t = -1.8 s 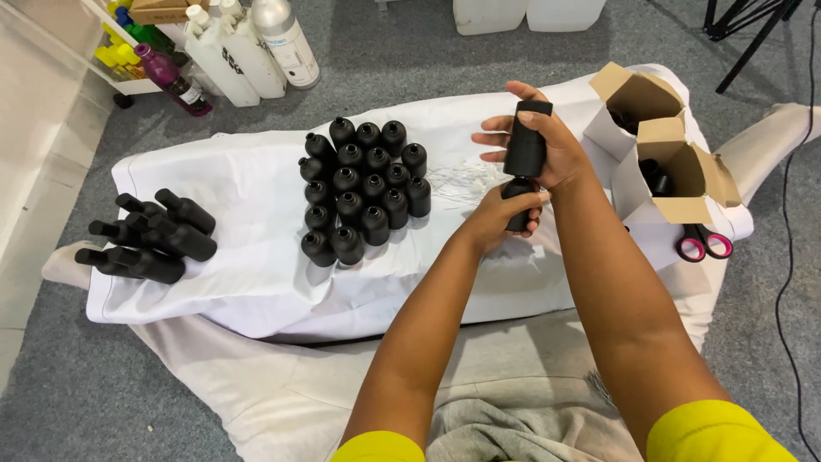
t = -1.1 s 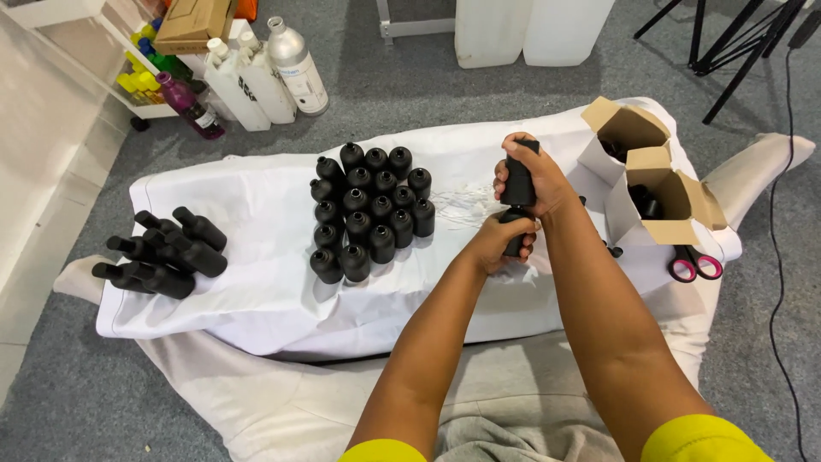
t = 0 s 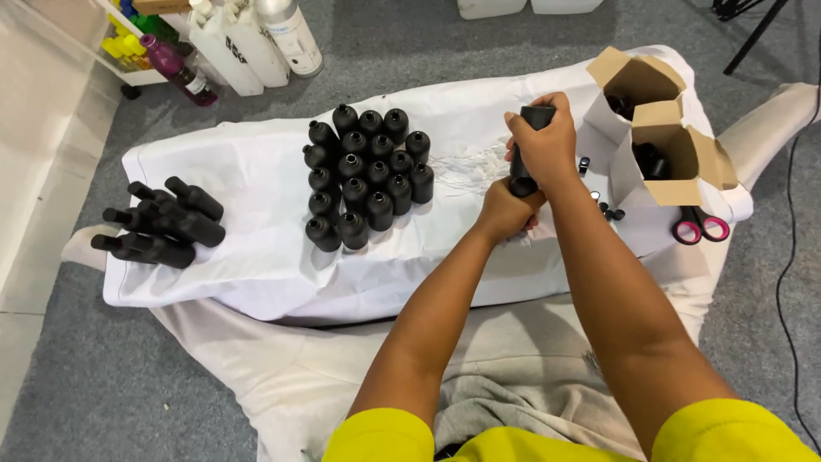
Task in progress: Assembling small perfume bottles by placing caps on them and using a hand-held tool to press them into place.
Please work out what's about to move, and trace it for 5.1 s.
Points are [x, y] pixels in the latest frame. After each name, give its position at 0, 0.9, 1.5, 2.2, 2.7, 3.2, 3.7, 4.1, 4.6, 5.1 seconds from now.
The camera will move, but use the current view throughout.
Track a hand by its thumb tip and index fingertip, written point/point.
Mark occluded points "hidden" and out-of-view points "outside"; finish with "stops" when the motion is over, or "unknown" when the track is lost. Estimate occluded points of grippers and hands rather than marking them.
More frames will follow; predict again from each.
small black perfume bottle: [522, 191] [527, 191] [520, 186] [514, 194] [506, 198] [507, 196] [508, 195] [518, 188] [524, 184] [517, 180]
black cylindrical pressing tool: [530, 144] [570, 117] [549, 114] [529, 130] [516, 134] [517, 134] [513, 133] [533, 119] [566, 105] [554, 110]
left hand: [543, 198]/[535, 203] [546, 200]/[540, 190] [522, 169]/[538, 171] [535, 187]/[531, 189] [527, 188]/[526, 187] [529, 188]/[525, 190] [527, 187]/[524, 189] [535, 194]/[533, 182] [528, 181]/[536, 173] [504, 157]/[535, 159]
right hand: [512, 115]/[532, 107] [585, 75]/[591, 69] [563, 72]/[558, 72] [530, 88]/[533, 93] [507, 104]/[506, 96] [500, 110]/[507, 100] [497, 109]/[511, 99] [515, 88]/[533, 76] [562, 65]/[575, 59] [557, 68]/[565, 66]

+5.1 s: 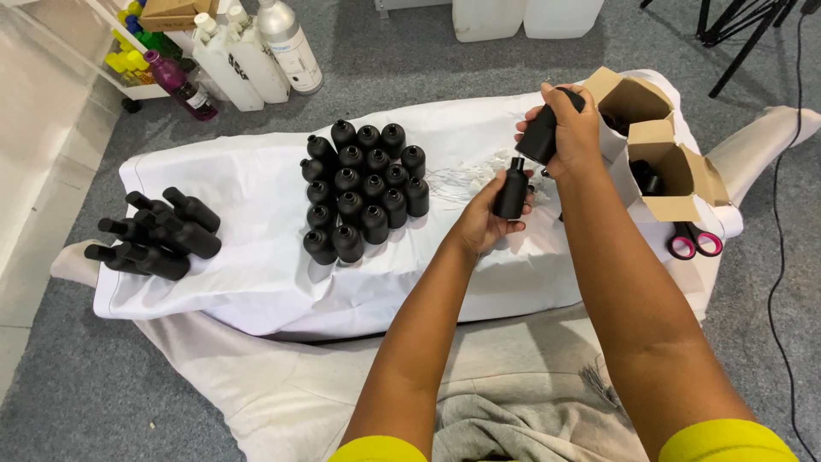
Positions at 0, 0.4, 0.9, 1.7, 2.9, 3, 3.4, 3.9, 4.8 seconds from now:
small black perfume bottle: [512, 193] [513, 197] [508, 202] [507, 204] [507, 191] [506, 191] [509, 199] [505, 208] [514, 204]
black cylindrical pressing tool: [548, 126] [531, 135] [518, 143] [524, 145] [548, 123] [542, 125] [523, 138] [516, 151] [538, 120]
left hand: [499, 170]/[529, 173] [527, 187]/[528, 185] [528, 197]/[528, 193] [523, 198]/[522, 199] [494, 166]/[534, 187] [495, 167]/[532, 182] [525, 182]/[523, 191] [527, 197]/[520, 199] [537, 207]/[530, 195]
right hand: [551, 87]/[558, 85] [523, 96]/[534, 97] [505, 113]/[514, 115] [512, 119]/[523, 110] [557, 81]/[564, 78] [549, 86]/[556, 85] [520, 98]/[527, 100] [505, 123]/[511, 117] [551, 80]/[548, 76]

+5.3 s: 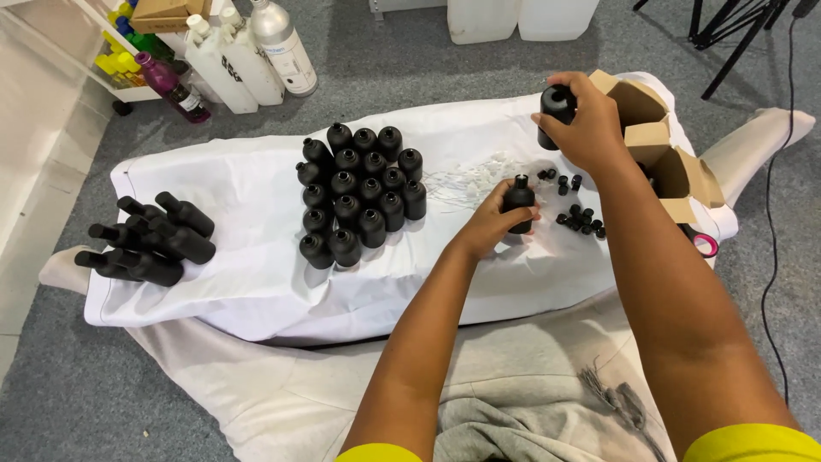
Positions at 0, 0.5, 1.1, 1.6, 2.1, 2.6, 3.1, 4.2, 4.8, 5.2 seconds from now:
small black perfume bottle: [518, 207] [520, 206] [525, 195] [492, 144] [489, 143] [493, 146] [505, 156] [507, 158] [501, 172] [507, 204]
black cylindrical pressing tool: [555, 115] [554, 133] [553, 146] [560, 146] [570, 146] [584, 146] stops
left hand: [530, 212]/[530, 187] [532, 211]/[532, 187] [545, 206]/[537, 182] [493, 143]/[481, 119] [483, 140]/[488, 112] [506, 159]/[485, 116] [520, 178]/[492, 137] [485, 156]/[509, 164] [506, 196]/[491, 160] [482, 210]/[487, 200]
right hand: [540, 121]/[552, 82] [544, 142]/[558, 107] [555, 121]/[555, 112] [520, 123]/[512, 128] [522, 118]/[510, 121] [526, 118]/[508, 114] [523, 124]/[524, 125] [569, 115]/[516, 127] [508, 160]/[506, 146] [504, 197]/[500, 182]

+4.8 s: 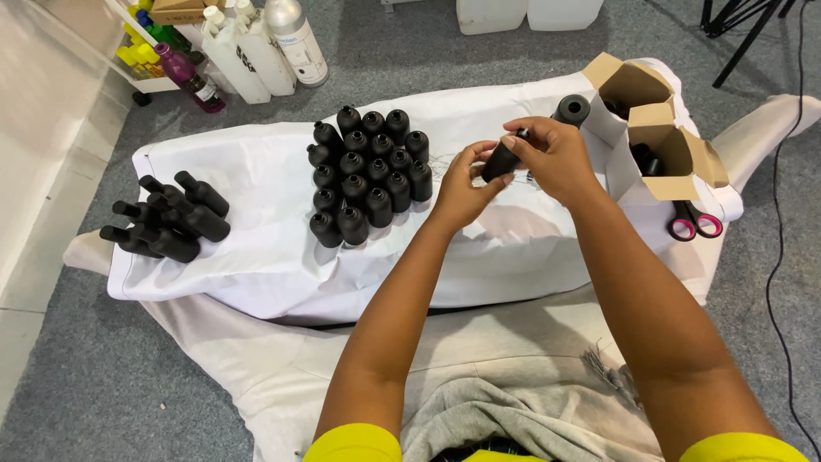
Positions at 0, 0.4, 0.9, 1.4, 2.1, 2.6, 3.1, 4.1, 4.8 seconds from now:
small black perfume bottle: [503, 157] [508, 188] stops
small black spray cap: [530, 177] [530, 177] [530, 177] [530, 177] [530, 177] [531, 156] [518, 126] [519, 133] [518, 147]
left hand: [507, 180]/[493, 145] [484, 195]/[490, 186] [486, 200]/[482, 174] [487, 200]/[484, 172] [502, 197]/[500, 149] [511, 177]/[508, 156] [515, 141]/[513, 115] [504, 144]/[504, 128] [509, 167]/[503, 134]
right hand: [509, 143]/[507, 129] [505, 180]/[501, 165] [505, 164]/[505, 150] [519, 154]/[507, 150] [539, 170]/[527, 163] [534, 163]/[526, 156] [520, 128]/[514, 129] [508, 141]/[511, 126] [515, 150]/[516, 139]

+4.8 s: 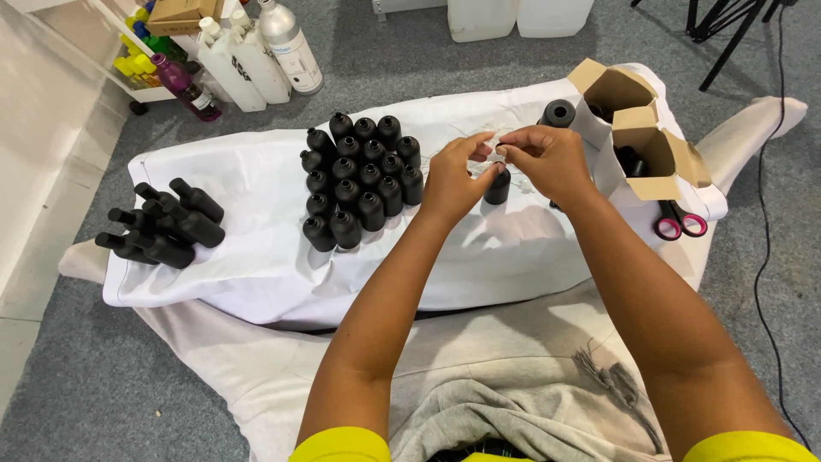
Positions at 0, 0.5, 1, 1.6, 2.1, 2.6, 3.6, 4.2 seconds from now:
small black spray cap: [500, 149] [498, 161] [499, 166] [497, 163] [501, 161] [499, 164] [496, 176] [492, 180]
left hand: [499, 169]/[492, 138] [500, 197]/[490, 167] [497, 199]/[492, 169] [496, 197]/[489, 166] [498, 195]/[489, 166] [499, 194]/[490, 167] [499, 206]/[490, 178] [497, 212]/[489, 181]
right hand: [505, 153]/[505, 142] [505, 164]/[503, 154] [504, 165]/[502, 157] [506, 160]/[505, 155] [509, 156]/[507, 152] [507, 159]/[506, 155] [500, 171]/[499, 165] [497, 175]/[495, 171]

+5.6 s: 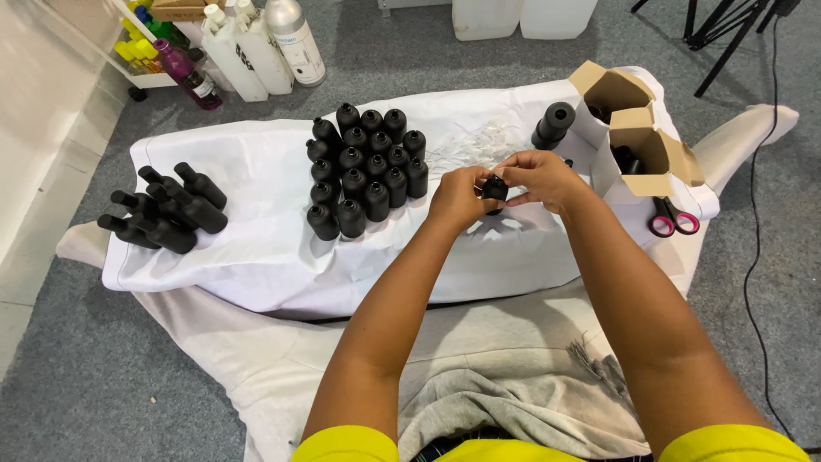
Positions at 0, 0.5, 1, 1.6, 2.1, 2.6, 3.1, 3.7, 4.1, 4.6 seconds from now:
right hand: [499, 178]/[497, 172] [500, 176]/[498, 173] [504, 160]/[502, 166] [494, 180]/[492, 165] [493, 182]/[495, 168] [491, 173]/[495, 164] [530, 143]/[517, 149] [641, 157]/[633, 144] [639, 170]/[623, 149] [629, 166]/[629, 159]

